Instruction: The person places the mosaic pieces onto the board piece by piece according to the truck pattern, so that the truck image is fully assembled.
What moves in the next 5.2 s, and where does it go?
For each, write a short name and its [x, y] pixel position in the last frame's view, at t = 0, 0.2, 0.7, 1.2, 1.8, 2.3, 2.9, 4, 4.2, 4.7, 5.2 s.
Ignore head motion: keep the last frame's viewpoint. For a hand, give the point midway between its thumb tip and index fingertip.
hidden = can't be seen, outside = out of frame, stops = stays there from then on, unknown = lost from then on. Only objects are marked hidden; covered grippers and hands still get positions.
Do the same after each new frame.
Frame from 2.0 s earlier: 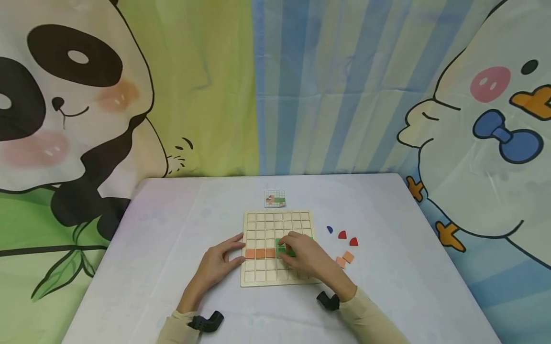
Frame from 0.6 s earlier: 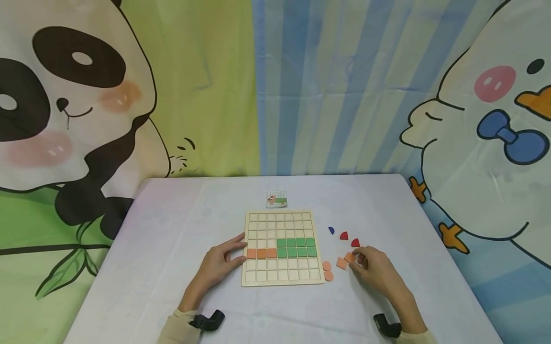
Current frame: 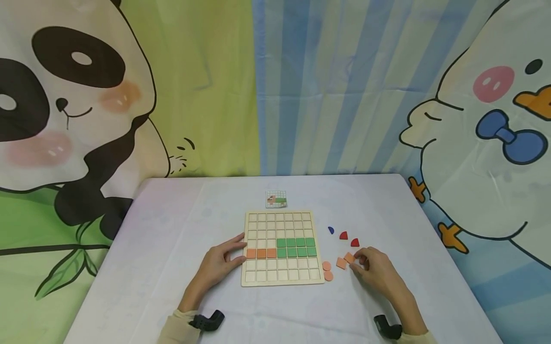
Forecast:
orange square tile: [350, 258] [350, 257] [350, 257] [348, 256] [326, 252] [300, 248] [277, 244] [271, 243] stops
right hand: [351, 266] [351, 266] [352, 265] [350, 263] [328, 258] [302, 253] [279, 247] [272, 246] [275, 245] [305, 244] [337, 262]

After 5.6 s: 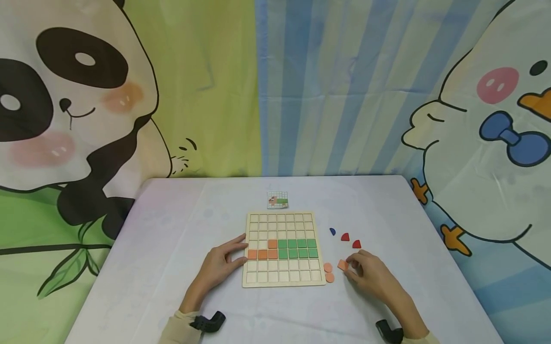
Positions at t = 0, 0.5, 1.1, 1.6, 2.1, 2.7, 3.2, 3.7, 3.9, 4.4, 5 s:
orange square tile: [343, 265] [343, 265] [343, 264] [342, 263] [332, 253] [307, 242] [293, 238] [281, 235] [278, 234] [274, 234] [273, 234]
right hand: [344, 271] [345, 272] [345, 272] [344, 269] [335, 258] [309, 246] [292, 242] [280, 239] [278, 237] [274, 236] [273, 236]

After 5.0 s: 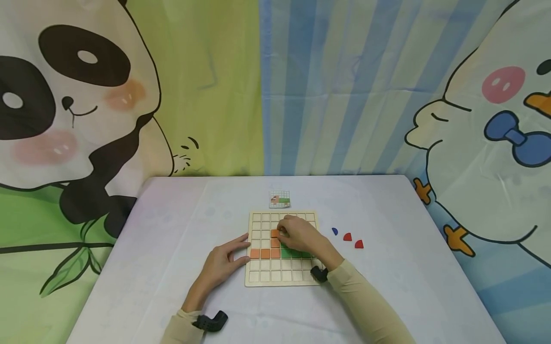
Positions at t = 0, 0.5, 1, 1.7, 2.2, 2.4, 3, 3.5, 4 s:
right hand: [275, 235] [276, 235] [307, 233] [347, 241] [349, 240] [348, 240] [348, 240] [348, 240] [344, 236]

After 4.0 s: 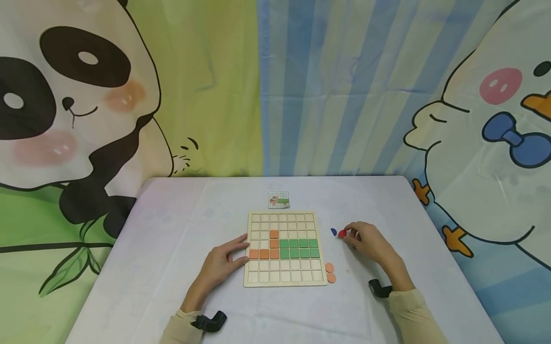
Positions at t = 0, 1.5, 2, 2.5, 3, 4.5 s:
red quarter-circle tile: [342, 234] [291, 233] [278, 233] [269, 234] stops
right hand: [343, 237] [290, 236] [277, 236] [268, 236] [264, 236] [279, 237]

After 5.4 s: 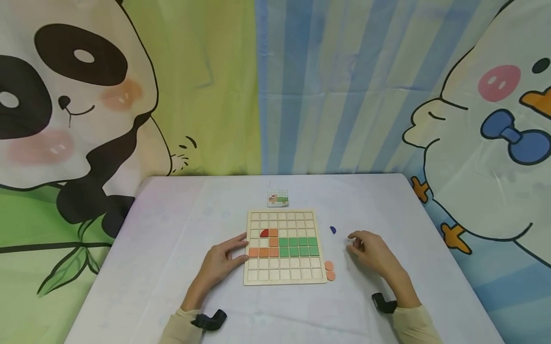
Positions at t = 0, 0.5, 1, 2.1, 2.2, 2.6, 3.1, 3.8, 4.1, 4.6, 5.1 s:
red quarter-circle tile: [357, 243] [357, 243] [357, 243] [348, 242] [346, 241] [326, 240] [299, 241] [274, 241] [265, 242] [255, 243] [253, 243]
right hand: [346, 245] [358, 247] [359, 248] [349, 247] [346, 246] [327, 245] [300, 244] [274, 244] [265, 244] [256, 244] [254, 245]

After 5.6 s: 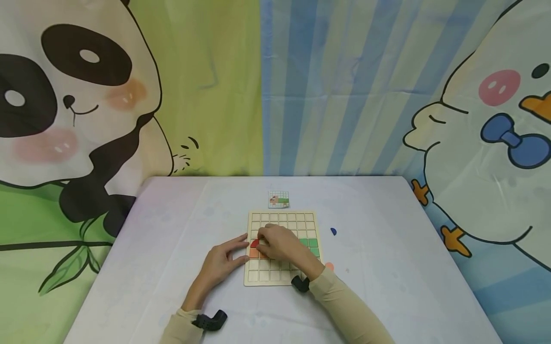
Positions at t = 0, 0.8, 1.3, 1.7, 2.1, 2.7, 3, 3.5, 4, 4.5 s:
blue semicircle tile: [334, 231] [334, 231] [334, 231] [334, 230] [333, 232] [334, 232] [332, 233] [318, 235] [292, 238] [271, 241]
right hand: [256, 244] [295, 236] [328, 234] [333, 235] [333, 236] [333, 236] [332, 237] [318, 239] [291, 241] [269, 246]

